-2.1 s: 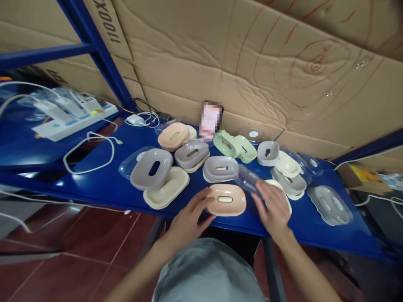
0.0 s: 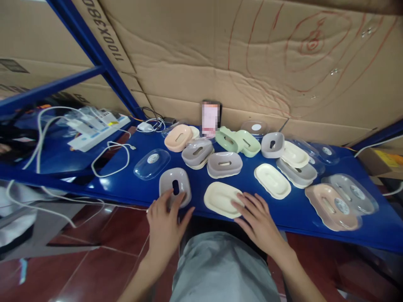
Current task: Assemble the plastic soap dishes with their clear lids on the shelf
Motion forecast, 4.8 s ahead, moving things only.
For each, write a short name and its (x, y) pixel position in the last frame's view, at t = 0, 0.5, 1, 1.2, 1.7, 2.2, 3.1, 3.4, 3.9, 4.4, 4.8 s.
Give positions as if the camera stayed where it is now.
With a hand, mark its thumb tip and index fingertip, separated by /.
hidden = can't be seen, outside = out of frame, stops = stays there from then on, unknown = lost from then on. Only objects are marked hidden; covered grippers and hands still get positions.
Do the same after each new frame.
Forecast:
gray slotted soap tray: (175, 186) (226, 191) (218, 193) (219, 192) (217, 192) (218, 192) (187, 188) (162, 175) (157, 176) stops
cream soap dish base: (224, 200) (226, 209) hidden hidden hidden hidden hidden hidden hidden hidden hidden
clear lid with sticker: (152, 164) (152, 164) (152, 164) (151, 165) (184, 180) (218, 189) (185, 188) (156, 176) (120, 182) stops
gray slotted soap tray: (224, 164) (224, 164) (224, 164) (224, 164) (224, 164) (224, 164) (224, 164) (231, 170) (238, 177) (220, 191) (220, 191)
cream soap dish base: (223, 176) (223, 176) (223, 176) (223, 176) (223, 176) (223, 176) (223, 176) (223, 176) (226, 193) (223, 210) (220, 209)
left hand: (189, 207)/(186, 196) (208, 209)/(219, 205) (196, 199)/(198, 191) (159, 176)/(150, 165) (177, 195)/(176, 182) (207, 203)/(212, 189) (179, 200)/(177, 187) (171, 190)/(164, 174) (217, 198)/(222, 188) (214, 204)/(217, 195) (213, 204)/(215, 194)
right hand: (242, 216)/(234, 203) (239, 210)/(232, 192) (232, 209)/(221, 200) (234, 209)/(223, 196) (230, 208)/(227, 187) (233, 204)/(227, 184) (234, 190)/(231, 170) (235, 185)/(230, 177) (251, 191)/(247, 185) (229, 196)/(218, 189) (199, 154)/(196, 142)

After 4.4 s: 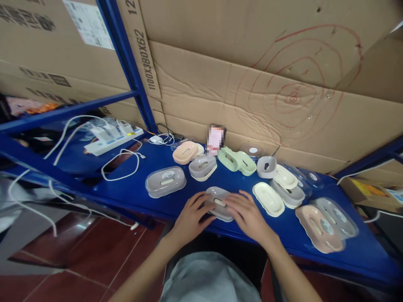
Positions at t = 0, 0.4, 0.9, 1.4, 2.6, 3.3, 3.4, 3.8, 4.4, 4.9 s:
gray slotted soap tray: (219, 202) (219, 203) (216, 198) (215, 202) (173, 188) stops
clear lid with sticker: hidden hidden (223, 177) (215, 199) (174, 184) stops
gray slotted soap tray: (202, 165) (202, 165) (202, 165) (202, 165) (238, 186) (226, 202) (225, 202) (220, 201) (219, 198) (217, 198)
cream soap dish base: (205, 177) (205, 177) (205, 177) (205, 177) (225, 197) (228, 215) (228, 216) (223, 215) (220, 212) hidden
clear lid with sticker: (253, 152) (253, 152) (253, 152) (253, 152) (253, 152) (253, 152) (253, 152) (253, 152) (257, 155) (218, 194)
left hand: (212, 215)/(216, 206) (211, 214)/(214, 205) (209, 209)/(208, 193) (210, 215)/(213, 192) (210, 212)/(216, 202) (214, 214)/(220, 208) (213, 214)/(219, 208) (210, 213)/(215, 208) (210, 211)/(214, 206) (210, 210)/(210, 189)
right hand: (228, 206)/(218, 199) (203, 167)/(201, 156) (224, 192)/(219, 176) (224, 212)/(213, 199) (243, 199)/(240, 190) (238, 186)/(235, 174) (238, 169)/(241, 157) (238, 156)/(238, 148) (255, 154)/(256, 151) (223, 205)/(218, 197)

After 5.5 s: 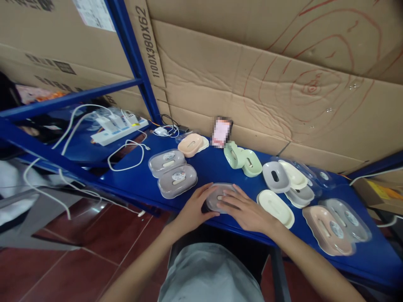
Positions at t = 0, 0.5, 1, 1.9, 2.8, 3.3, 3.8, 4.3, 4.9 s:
gray slotted soap tray: (221, 199) (221, 190) (221, 185) (217, 176) (209, 170) stops
clear lid with sticker: (222, 195) (221, 186) (224, 181) (218, 173) (210, 167) stops
peach slotted soap tray: (190, 144) (190, 144) (190, 144) (192, 142) (194, 139) (200, 147) (216, 165) (240, 191) (237, 193)
cream soap dish base: (204, 143) (204, 143) (204, 143) (204, 143) (195, 149) (238, 204) (238, 195) (240, 206) hidden
left hand: (216, 213)/(217, 187) (214, 199)/(220, 179) (216, 195)/(219, 174) (199, 158)/(200, 150) (188, 144)/(189, 143) (194, 149)/(195, 149) unknown
right hand: (233, 210)/(216, 206) (228, 202)/(217, 191) (227, 196)/(219, 184) (221, 186)/(221, 171) (202, 151)/(201, 150) (242, 218)/(234, 211) (264, 211)/(258, 197) (249, 209)/(248, 192) (250, 208)/(245, 194)

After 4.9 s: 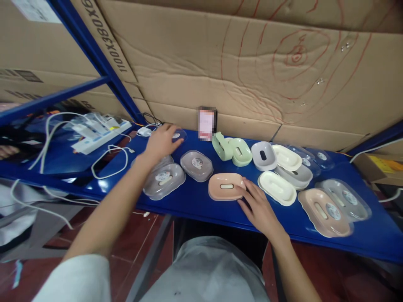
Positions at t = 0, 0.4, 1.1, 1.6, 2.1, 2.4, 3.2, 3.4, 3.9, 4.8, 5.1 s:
peach slotted soap tray: (227, 186) (227, 186) (230, 188) (230, 190) (232, 191) (233, 191) (234, 191) (234, 190) (232, 190) (195, 167) (194, 166)
clear lid with sticker: (176, 136) (182, 131) (230, 183) (231, 186) (233, 187) (234, 187) (235, 187) (236, 187) (234, 187) (196, 163) (196, 163)
green slotted soap tray: (222, 146) (222, 146) (222, 146) (222, 146) (222, 146) (222, 146) (222, 146) (222, 146) (222, 146) (222, 146) (227, 152)
left hand: (185, 143)/(182, 135) (190, 143)/(180, 134) (226, 197)/(227, 177) (228, 202)/(229, 180) (230, 205)/(234, 182) (234, 206)/(235, 182) (233, 206)/(238, 183) (234, 204)/(239, 183) (231, 207)/(235, 182) (191, 188)/(195, 174) (208, 197)/(212, 184)
right hand: (241, 201)/(235, 186) (240, 201)/(241, 181) (243, 199)/(241, 181) (244, 202)/(245, 185) (241, 205)/(241, 186) (241, 204)/(242, 188) (241, 205)/(241, 183) (241, 205)/(244, 183) (241, 205)/(241, 184) (222, 164)/(227, 147) (231, 158)/(234, 149)

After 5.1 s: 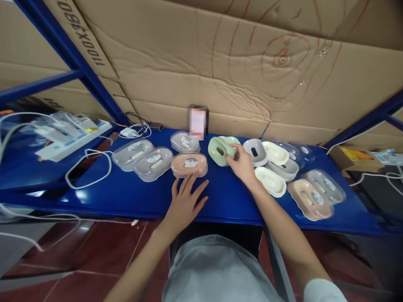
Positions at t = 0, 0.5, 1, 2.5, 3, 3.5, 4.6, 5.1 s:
green slotted soap tray: (221, 150) (215, 190) (238, 178) (215, 191) (215, 195) stops
cream soap dish base: (271, 181) (268, 179) (246, 196) (219, 205) (220, 210) (220, 208) hidden hidden
clear lid with sticker: (292, 154) (292, 154) (292, 154) (292, 154) (289, 147) (286, 141) (214, 191) (215, 190)
left hand: (205, 196)/(209, 182) (216, 206)/(220, 199) (238, 196)/(245, 189) (209, 205)/(212, 199) (210, 208)/(211, 202) (211, 207)/(212, 201) (210, 210)/(207, 193) (210, 208)/(209, 190)
right hand: (226, 155)/(228, 147) (256, 194)/(255, 181) (244, 203)/(245, 187) (249, 163)/(249, 154) unknown

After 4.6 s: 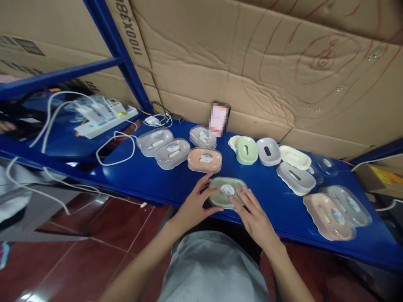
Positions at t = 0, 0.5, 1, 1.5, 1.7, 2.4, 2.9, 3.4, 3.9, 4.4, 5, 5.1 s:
green slotted soap tray: (227, 193) (227, 193) (192, 177) (188, 171) stops
clear lid with sticker: (227, 190) (228, 188) (191, 173) (187, 167) stops
green slotted soap tray: (246, 149) (246, 149) (246, 149) (246, 149) (246, 149) (246, 149) (246, 149) (244, 166) (242, 183) (227, 190) (233, 187) (233, 188)
cream soap dish base: (233, 143) (233, 143) (233, 143) (233, 143) (233, 143) (233, 143) (233, 143) (233, 143) (233, 143) (246, 156) (237, 199) (237, 200)
left hand: (220, 207)/(221, 190) (220, 206)/(222, 188) (179, 185)/(180, 170) (173, 178)/(179, 164) (177, 181)/(187, 168) (200, 155)/(204, 148) (203, 126)/(207, 111) (206, 123)/(211, 108) (225, 200)/(243, 191) (219, 206)/(228, 198) (226, 202)/(234, 193) (223, 202)/(232, 195)
right hand: (240, 210)/(231, 197) (239, 210)/(232, 195) (234, 211)/(229, 195) (245, 180)/(242, 165) (242, 160)/(240, 148) (207, 138)/(205, 138) (226, 123)/(223, 115) (230, 137)/(231, 130) (260, 198)/(245, 192) (244, 174)/(240, 167) (246, 204)/(237, 193) (247, 205)/(236, 196)

